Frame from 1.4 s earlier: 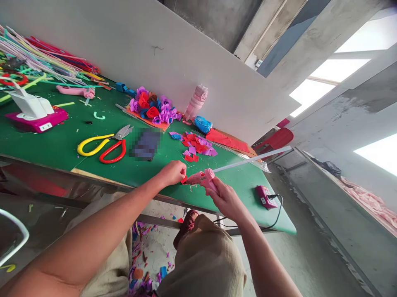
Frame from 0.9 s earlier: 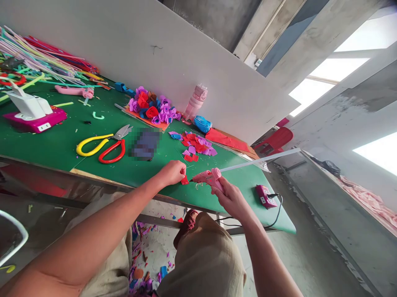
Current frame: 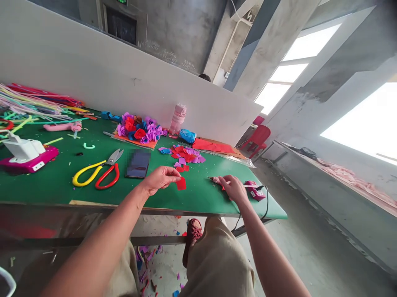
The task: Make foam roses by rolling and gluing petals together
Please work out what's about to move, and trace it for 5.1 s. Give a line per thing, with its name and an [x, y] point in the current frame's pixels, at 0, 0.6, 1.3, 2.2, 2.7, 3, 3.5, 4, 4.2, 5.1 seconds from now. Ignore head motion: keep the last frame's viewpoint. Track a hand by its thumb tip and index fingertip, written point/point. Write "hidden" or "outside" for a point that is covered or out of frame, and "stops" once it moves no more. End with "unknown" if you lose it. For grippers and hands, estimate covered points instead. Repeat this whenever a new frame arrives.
red foam petal: [181, 183] [178, 171] [187, 166] [187, 167] [187, 167] [186, 168] [186, 169] [186, 169] [182, 165] [176, 159]
thin wooden stick: [173, 177] [169, 167] hidden [175, 182] [177, 182] [177, 182] [178, 186] [178, 185] [177, 181] [175, 168]
left hand: [184, 179]/[180, 180] [172, 168]/[171, 170] [184, 174]/[179, 178] [185, 174]/[180, 177] [187, 174]/[181, 177] [186, 175]/[180, 178] [185, 176]/[180, 178] [186, 176]/[180, 179] [184, 173]/[178, 176] [174, 164]/[172, 164]
right hand: [219, 178]/[220, 182] [180, 169]/[177, 174] [190, 163]/[183, 167] [190, 165]/[183, 168] [190, 165]/[184, 168] [188, 166]/[183, 168] [188, 166]/[184, 169] [188, 167]/[186, 170] [186, 168]/[183, 167] [178, 172]/[177, 173]

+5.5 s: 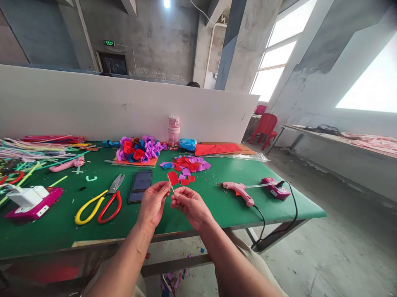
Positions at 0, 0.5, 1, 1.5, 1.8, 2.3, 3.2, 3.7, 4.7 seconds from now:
right hand: [175, 194]/[176, 194] [174, 194]/[174, 196] [174, 194]/[174, 195] [174, 191]/[178, 196] [178, 189]/[180, 192] [178, 190]/[178, 193] [175, 191]/[176, 197] [170, 196]/[170, 201] [172, 194]/[170, 201]

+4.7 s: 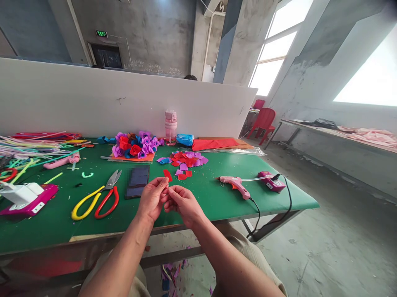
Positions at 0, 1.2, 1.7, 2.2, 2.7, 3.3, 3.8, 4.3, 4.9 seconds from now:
red foam petal: [167, 176] [167, 176] [165, 177] [164, 177] [170, 176] [165, 179] [178, 178] [176, 186] [194, 197]
thin wooden stick: hidden hidden hidden hidden [170, 185] [175, 184] [178, 183] [177, 192] [194, 203]
left hand: [169, 179]/[166, 183] [170, 181]/[170, 184] [169, 182]/[165, 186] [172, 183]/[166, 187] [167, 180]/[173, 180] [172, 185]/[166, 191] [167, 179]/[173, 182] [170, 205]/[168, 201] [182, 215]/[171, 236]
right hand: [168, 188]/[166, 195] [170, 190]/[167, 196] [168, 189]/[168, 195] [167, 190]/[166, 196] [171, 189]/[169, 194] [168, 192]/[167, 199] [178, 186]/[176, 190] [176, 196]/[175, 196] [193, 207]/[189, 209]

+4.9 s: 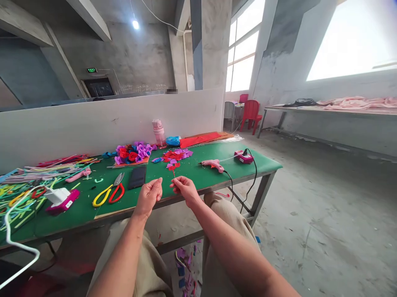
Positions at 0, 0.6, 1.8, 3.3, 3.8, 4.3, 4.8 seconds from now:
red foam petal: [174, 172] [169, 172] [169, 173] [164, 180] [163, 181] [165, 181] [172, 172]
thin wooden stick: [174, 177] [173, 176] [172, 177] [168, 184] [168, 184] [168, 185] [174, 177]
left hand: [162, 180]/[158, 195] [165, 191]/[164, 192] [165, 193]/[156, 204] [168, 184]/[166, 185] [165, 184]/[165, 190] [157, 180]/[157, 186] [167, 195]/[168, 191]
right hand: [173, 178]/[173, 182] [175, 180]/[173, 184] [174, 181]/[174, 186] [167, 187]/[167, 193] [168, 189]/[168, 194] [168, 188]/[167, 193] [172, 179]/[171, 184]

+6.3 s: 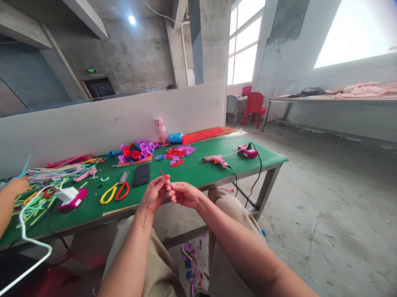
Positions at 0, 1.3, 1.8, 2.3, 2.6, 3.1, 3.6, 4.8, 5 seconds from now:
pink hot glue gun: [216, 159] [216, 159] [216, 159] [216, 159] [216, 159] [216, 159] [216, 159] [216, 159] [208, 153]
red foam petal: [163, 174] [151, 155] [160, 155] [162, 154] [162, 155] [161, 155] [160, 156] [172, 160] [172, 161]
red foam petal: [181, 162] [177, 160] [177, 159] [174, 153] [170, 155] [169, 165] [193, 151] [174, 166] [173, 167]
left hand: [166, 179]/[169, 177] [152, 161]/[153, 163] [159, 160]/[160, 163] [170, 157]/[168, 162] [172, 160]/[171, 163] [171, 169]/[173, 168] [166, 162]/[166, 165] [178, 167]/[176, 171] [176, 169]/[175, 172]
right hand: [171, 185]/[168, 189] [179, 162]/[178, 164] [179, 160]/[178, 158] [179, 154]/[182, 155] [176, 158]/[179, 158] [173, 166]/[176, 169] [194, 153]/[197, 157] [220, 164]/[225, 165] [211, 155]/[215, 157]

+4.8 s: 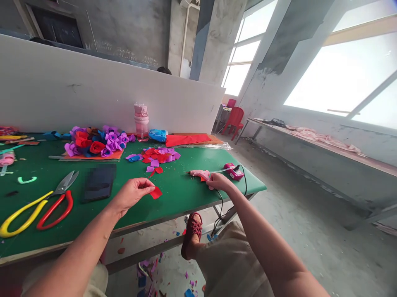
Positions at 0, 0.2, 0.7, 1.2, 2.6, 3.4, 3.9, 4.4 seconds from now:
pink hot glue gun: [202, 175] [197, 170] [184, 169] [169, 193] [163, 194] [166, 192] [168, 191] [166, 195]
red foam petal: [152, 175] [151, 176] [148, 179] [152, 182] stops
red foam petal: [156, 193] [154, 193] [147, 200] stops
left hand: [158, 188]/[154, 191] [156, 189]/[152, 191] [152, 195]/[145, 196] [148, 200]/[147, 200] [147, 201]/[146, 201] [151, 200]/[147, 200] [149, 201]/[148, 200] [147, 200]/[147, 201]
right hand: [206, 183]/[212, 187] [201, 174]/[204, 177] [189, 177]/[184, 181] [174, 202]/[174, 205] [169, 204]/[174, 207] [173, 201]/[179, 204] [174, 200]/[181, 203] [172, 204]/[176, 207]

